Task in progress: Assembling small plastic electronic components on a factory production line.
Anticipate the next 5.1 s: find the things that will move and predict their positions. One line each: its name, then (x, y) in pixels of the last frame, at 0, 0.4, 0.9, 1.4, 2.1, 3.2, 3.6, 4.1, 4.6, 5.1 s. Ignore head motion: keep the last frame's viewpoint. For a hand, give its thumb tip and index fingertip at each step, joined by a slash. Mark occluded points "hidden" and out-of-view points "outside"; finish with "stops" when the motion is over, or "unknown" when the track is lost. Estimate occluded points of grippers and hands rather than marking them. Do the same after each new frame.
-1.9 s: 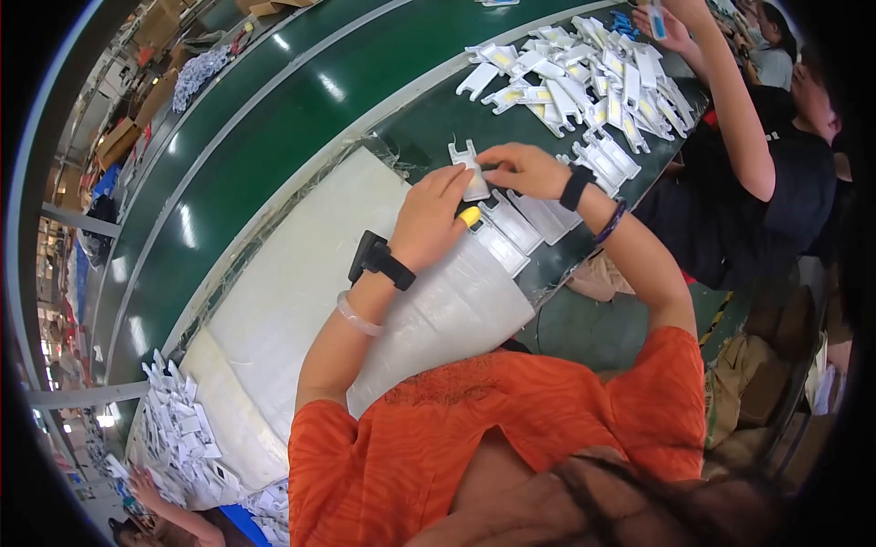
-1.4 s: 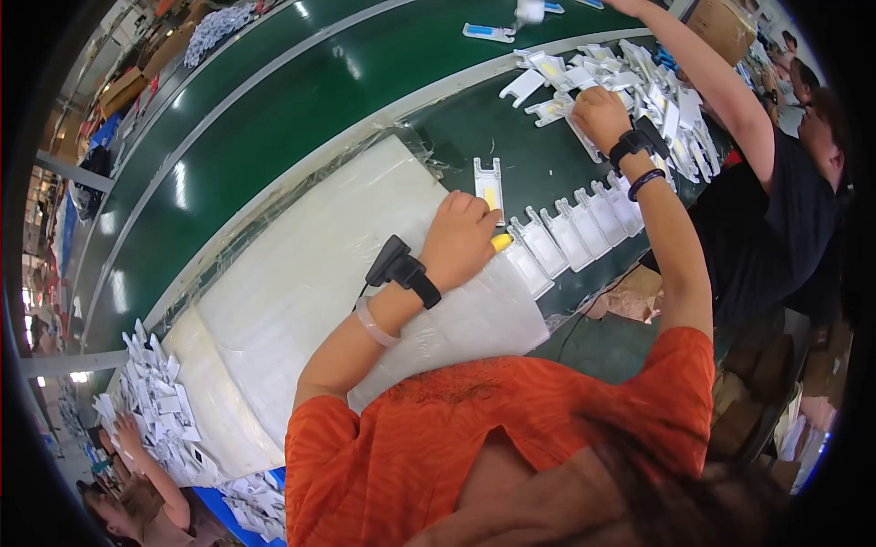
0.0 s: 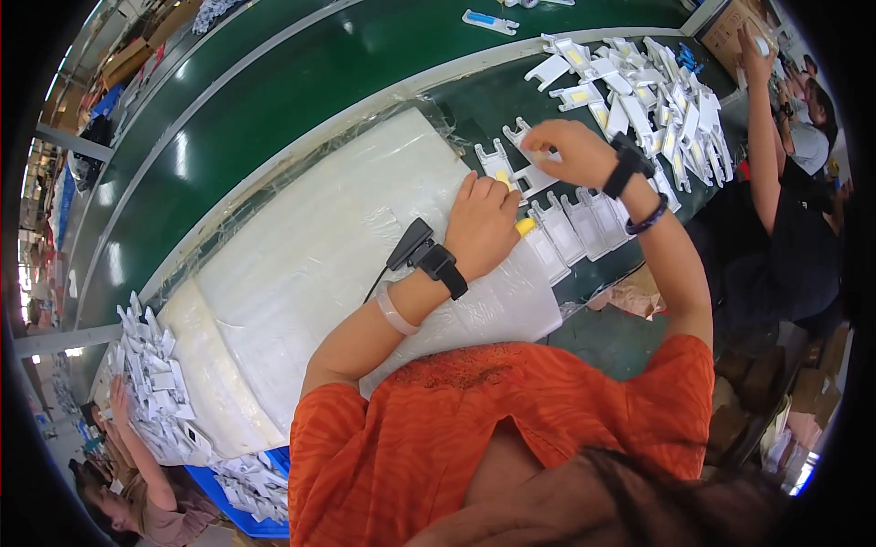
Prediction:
white plastic cover plate: (531, 153) (529, 149) (528, 158) (528, 158) (512, 174) (514, 176) (510, 168) stops
white plastic cover plate: hidden hidden (568, 144) (556, 152) (546, 167) stops
white plastic cover plate: hidden hidden hidden hidden hidden (558, 131) (559, 161) (555, 158) (547, 148) (558, 158)
left hand: (515, 224)/(519, 194) (513, 220)/(519, 194) (520, 206)/(530, 177) (507, 211)/(513, 181) (519, 228)/(527, 197) (509, 230)/(520, 203) (509, 226)/(522, 199) (537, 212)/(549, 180) (544, 210)/(556, 182) (537, 203)/(550, 177)
right hand: (544, 165)/(528, 148) (544, 186)/(522, 163) (562, 118)/(555, 108) (550, 154)/(547, 139) (549, 178)/(536, 164) (561, 148)/(558, 132) (560, 156)/(555, 141) (572, 168)/(571, 169) (563, 177)/(565, 177) (579, 143)/(574, 136)

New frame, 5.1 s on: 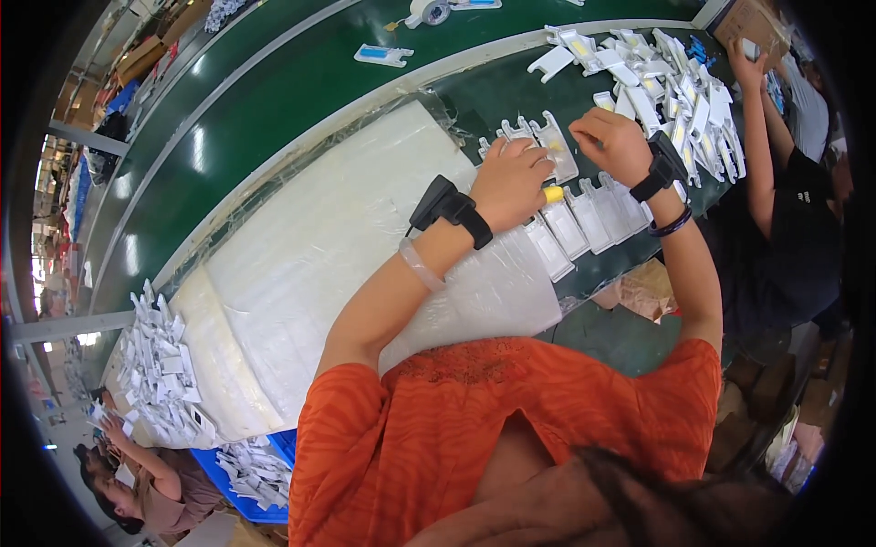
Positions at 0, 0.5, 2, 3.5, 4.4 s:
white plastic cover plate: (490, 150) (490, 150) (490, 150) (499, 170) (493, 159)
white plastic cover plate: (520, 134) (520, 134) (513, 151) (530, 148) (530, 148)
yellow protective film scraps: hidden hidden (514, 154) (516, 150) (495, 179)
left hand: (540, 195)/(553, 169) (552, 193)/(566, 174) (505, 217)/(527, 190) (491, 217)/(511, 185) (482, 223)/(506, 199)
right hand: (582, 135)/(577, 127) (576, 136)/(575, 133) (534, 160)/(533, 156) (533, 162)/(530, 157) (512, 194)/(514, 186)

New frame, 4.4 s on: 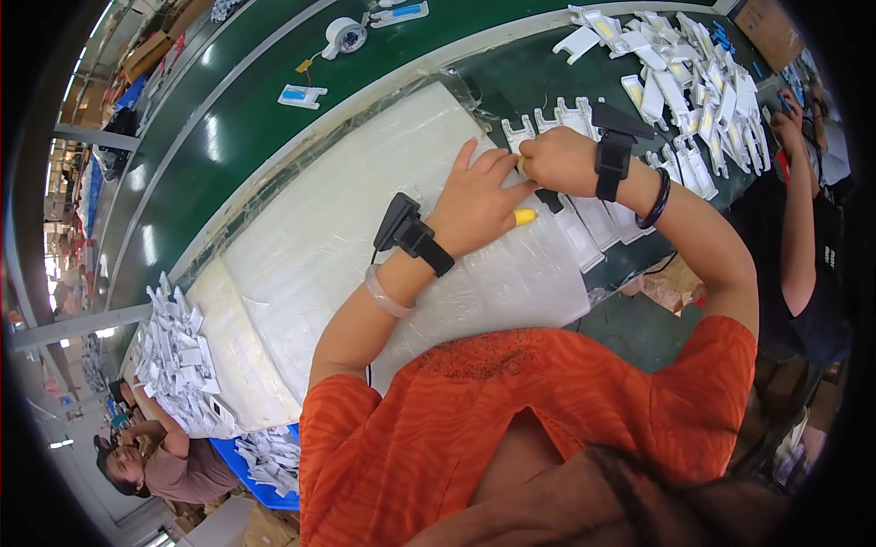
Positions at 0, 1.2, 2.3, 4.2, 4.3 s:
white plastic cover plate: (521, 144) (552, 143) stops
yellow protective film scraps: (521, 164) (716, 207) hidden hidden hidden
left hand: (509, 210)/(534, 185) (502, 248)/(527, 206) (528, 278)/(546, 227) (507, 259)/(528, 250) (507, 258)/(528, 249)
right hand: (539, 180)/(542, 172) (718, 208)/(715, 206) (591, 269)/(589, 254) (577, 294)/(583, 281) (578, 292)/(585, 280)

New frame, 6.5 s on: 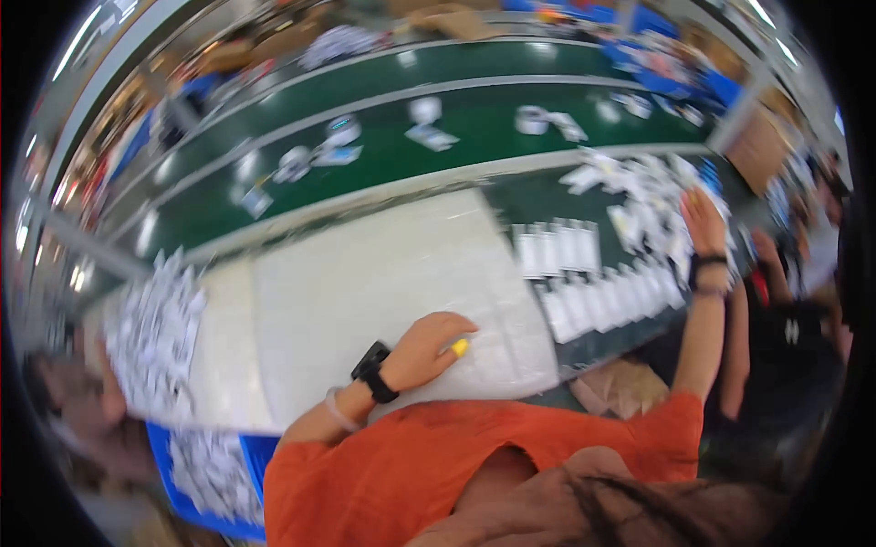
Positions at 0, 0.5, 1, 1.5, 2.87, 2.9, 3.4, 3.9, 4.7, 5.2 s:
white lamp assembly with blue battery and round head: (263, 194) (263, 194) (288, 173) (360, 284) (376, 280) (375, 279) (371, 284) (369, 283) (356, 282) (215, 224)
left hand: (456, 346)/(473, 326) (282, 231)/(275, 220) (284, 185)/(280, 186) (326, 238)/(381, 273) (389, 296)/(401, 271) (389, 297)/(402, 272) (392, 307)/(404, 277) (393, 308)/(401, 275) (395, 300)/(401, 275) (225, 221)/(219, 214)
right hand: (707, 210)/(700, 202) (555, 311)/(537, 318) (403, 290)/(396, 281) (389, 307)/(380, 258) (421, 293)/(412, 283) (419, 296)/(410, 284) (418, 300)/(409, 288) (419, 300)/(409, 287) (416, 302)/(406, 289) (428, 286)/(418, 274)

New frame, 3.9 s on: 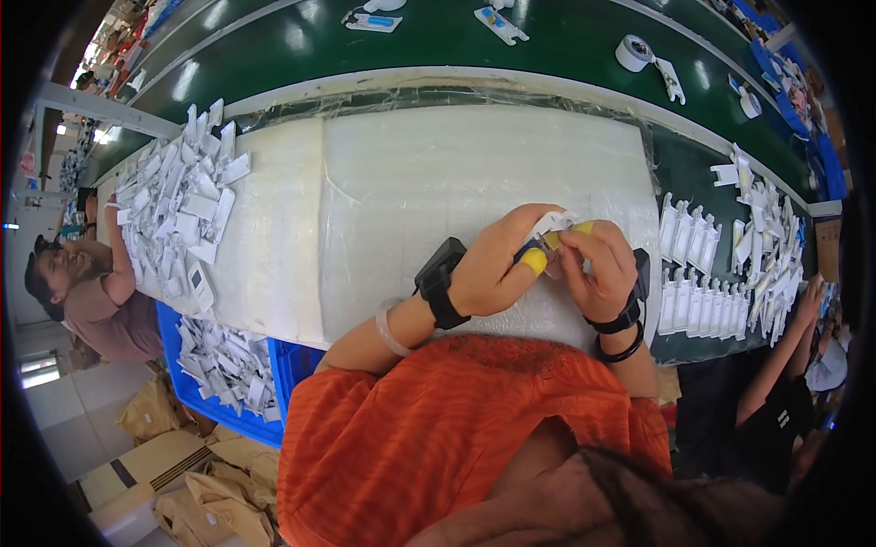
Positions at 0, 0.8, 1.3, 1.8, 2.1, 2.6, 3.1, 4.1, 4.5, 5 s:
white lamp assembly with blue battery and round head: (550, 235) (547, 236) (268, 80) (198, 77) stops
white lamp assembly with blue battery and round head: (376, 18) (376, 18) (376, 18) (344, 19) (346, 14) (440, 128) (539, 199) (541, 219) (550, 227) (552, 231)
left hand: (536, 253)/(556, 214) (543, 245)/(557, 214) (287, 76)/(279, 66) (343, 24)/(322, 29) (346, 24)/(324, 28) (462, 127)/(485, 89) (516, 209)/(530, 181) (532, 242)/(552, 201) (539, 249)/(557, 213) (543, 253)/(556, 218)
right hand: (563, 249)/(567, 235) (559, 251)/(562, 236) (573, 231)/(572, 217) (566, 230)/(566, 218) (568, 231)/(566, 220) (567, 219)/(568, 189) (578, 226)/(575, 214) (568, 238)/(570, 227) (564, 242)/(570, 232) (564, 247)/(565, 236)

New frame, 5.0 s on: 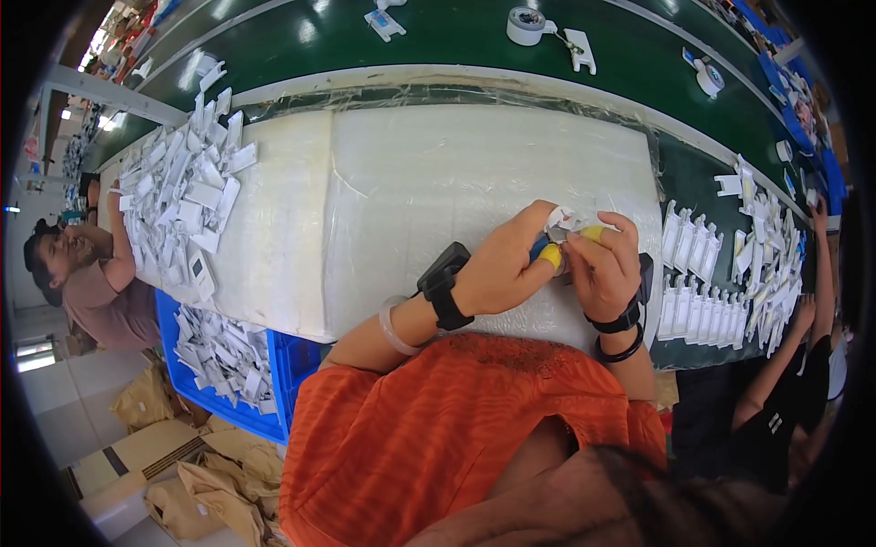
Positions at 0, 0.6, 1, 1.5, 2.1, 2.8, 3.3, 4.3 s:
white lamp assembly with blue battery and round head: (557, 232) (562, 236) (559, 237) (532, 230) (534, 209) (586, 195) (530, 208) (550, 37)
left hand: (548, 253)/(562, 219) (557, 258)/(571, 218) (549, 255)/(565, 223) (538, 229)/(552, 212) (531, 208)/(533, 189) (547, 217)/(542, 194) (530, 212)/(527, 193) (395, 12)/outside
right hand: (568, 248)/(570, 237) (574, 257)/(574, 243) (570, 258)/(571, 244) (553, 273)/(565, 196) (572, 233)/(594, 182) (585, 233)/(596, 181) (570, 233)/(596, 179) (572, 220)/(586, 176)

